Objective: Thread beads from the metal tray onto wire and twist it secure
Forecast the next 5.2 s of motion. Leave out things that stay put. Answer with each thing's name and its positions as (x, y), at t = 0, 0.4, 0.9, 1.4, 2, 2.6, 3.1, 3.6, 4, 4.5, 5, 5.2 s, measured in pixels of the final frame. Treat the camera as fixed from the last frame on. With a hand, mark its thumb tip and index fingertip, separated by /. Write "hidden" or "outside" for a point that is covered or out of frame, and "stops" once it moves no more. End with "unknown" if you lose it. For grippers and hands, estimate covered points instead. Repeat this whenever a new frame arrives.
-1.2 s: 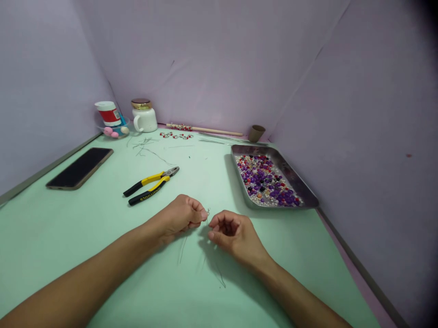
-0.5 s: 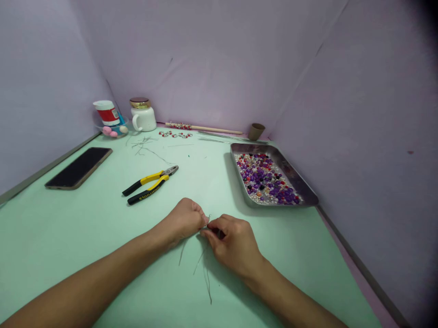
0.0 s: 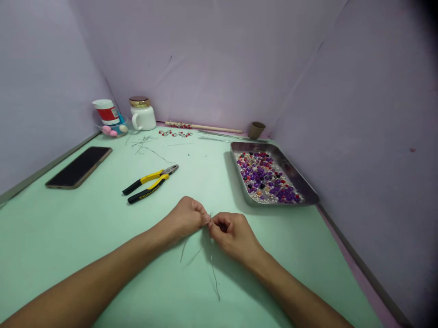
thin silver wire with white bead: (209, 228) (210, 228) (210, 225) (210, 226) (213, 223) (216, 224) (220, 221) (219, 220) (219, 218) (215, 222) (219, 221) (220, 221)
left hand: (206, 222)/(205, 224) (208, 224)/(207, 228) (208, 221)/(207, 224) (208, 224)/(209, 226) (211, 217)/(207, 219) (214, 225)/(210, 227) (219, 221)/(211, 224) (220, 222)/(215, 227) (219, 219)/(214, 224) (215, 220)/(209, 219) (218, 221)/(214, 230) (218, 223)/(216, 232)
right hand: (211, 224)/(215, 238) (212, 228)/(224, 240) (215, 228)/(214, 236) (217, 234)/(214, 231) (217, 227)/(215, 229) (217, 214)/(222, 225) (221, 210)/(224, 220) (222, 211)/(226, 222) (220, 206)/(223, 218) (219, 207)/(222, 217) (219, 211)/(224, 218) (220, 212)/(225, 219)

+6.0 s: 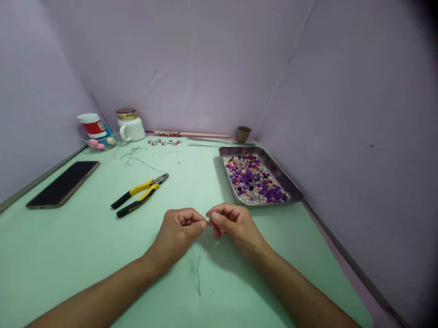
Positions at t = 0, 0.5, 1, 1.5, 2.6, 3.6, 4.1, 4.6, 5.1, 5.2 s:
left hand: (207, 223)/(205, 232) (210, 225)/(204, 231) (205, 219)/(199, 225) (210, 222)/(204, 229) (208, 221)/(204, 223) (208, 225)/(200, 226) (206, 216)/(203, 219) (205, 215)/(201, 219) (209, 225)/(202, 231) (209, 228)/(204, 232)
right hand: (211, 214)/(208, 217) (207, 215)/(212, 222) (203, 225)/(208, 232) (214, 225)/(206, 226) (210, 222)/(206, 221) (207, 220)/(208, 224) (205, 217)/(210, 225) (206, 221)/(207, 229) (210, 221)/(206, 217) (210, 222)/(206, 218)

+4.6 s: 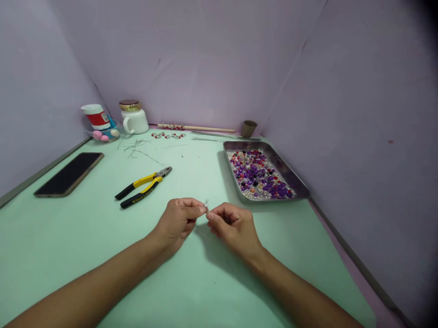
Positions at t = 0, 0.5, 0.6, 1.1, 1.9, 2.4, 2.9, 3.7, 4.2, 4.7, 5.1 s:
thin silver wire with white bead: (207, 211) (210, 220) (210, 221) (209, 218) (210, 218) (211, 217) (204, 221) (207, 223) (207, 224) stops
left hand: (209, 209)/(204, 212) (212, 219)/(205, 224) (212, 222)/(207, 226) (212, 224)/(208, 230) (209, 212)/(207, 223) (205, 210)/(205, 214) (212, 220)/(206, 228) (203, 220)/(204, 220) (208, 221)/(203, 223) (212, 219)/(208, 223) (209, 224)/(208, 225)
right hand: (209, 215)/(210, 223) (213, 215)/(209, 211) (213, 216)/(209, 211) (210, 218)/(212, 214) (213, 209)/(211, 210) (214, 205)/(213, 207) (207, 212)/(207, 214) (206, 212)/(207, 212) (208, 211)/(209, 212) (209, 212)/(209, 214) (208, 217)/(209, 220)

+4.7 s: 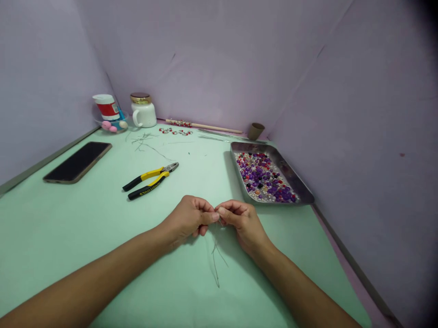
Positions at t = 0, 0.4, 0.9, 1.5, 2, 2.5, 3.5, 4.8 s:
thin silver wire with white bead: (216, 221) (215, 223) (216, 219) (216, 217) (219, 218) (219, 217) (217, 210) (214, 216)
left hand: (219, 216)/(215, 220) (216, 220)/(215, 222) (217, 215)/(214, 220) (216, 216)/(214, 221) (217, 217)/(214, 224) (219, 217)/(214, 222) (219, 209)/(214, 211) (217, 216)/(211, 218)

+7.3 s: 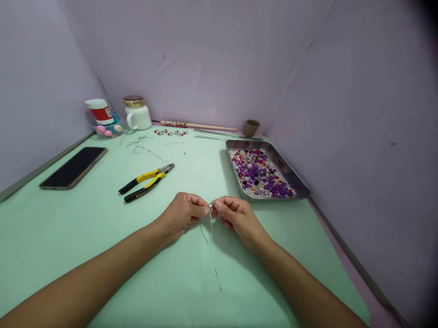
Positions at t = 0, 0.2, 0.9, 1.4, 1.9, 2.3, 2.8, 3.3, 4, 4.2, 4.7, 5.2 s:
thin silver wire with white bead: (211, 213) (209, 213) (187, 191) (197, 195) stops
left hand: (213, 212)/(207, 213) (209, 208)/(204, 208) (185, 185)/(177, 188) (198, 194)/(194, 197) stops
right hand: (215, 204)/(214, 214) (216, 209)/(219, 218) (249, 195)/(253, 203) (276, 160)/(271, 159) (273, 178)/(267, 177) (278, 179)/(270, 180) (269, 177)/(266, 177) (263, 178)/(263, 177) (269, 188)/(263, 187) (266, 190)/(258, 188) (260, 188)/(257, 182) (258, 187)/(257, 181)

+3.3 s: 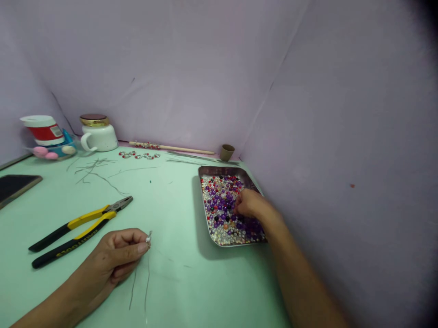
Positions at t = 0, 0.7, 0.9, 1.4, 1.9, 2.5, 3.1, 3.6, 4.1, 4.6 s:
thin silver wire with white bead: (149, 247) (148, 247) (149, 248) (149, 249) (149, 249) (149, 250) (143, 248) (113, 242) (143, 245) (146, 243)
small bead: hidden hidden hidden hidden hidden hidden (186, 248) (171, 268) hidden hidden
left hand: (150, 243)/(148, 248) (149, 245)/(147, 248) (151, 245)/(147, 249) (150, 245)/(147, 250) (149, 246)/(145, 250) (148, 248)/(142, 252) (145, 248)/(137, 253) (117, 230)/(114, 234) (143, 241)/(139, 245) (146, 241)/(143, 240)
right hand: (237, 212)/(237, 210) (242, 227)/(237, 225) (239, 231)/(230, 227) (232, 227)/(230, 218) (231, 226)/(230, 217) (231, 228)/(231, 223) (189, 248)/(188, 244) (170, 266)/(175, 256) (245, 212)/(236, 212) (225, 209)/(222, 209)

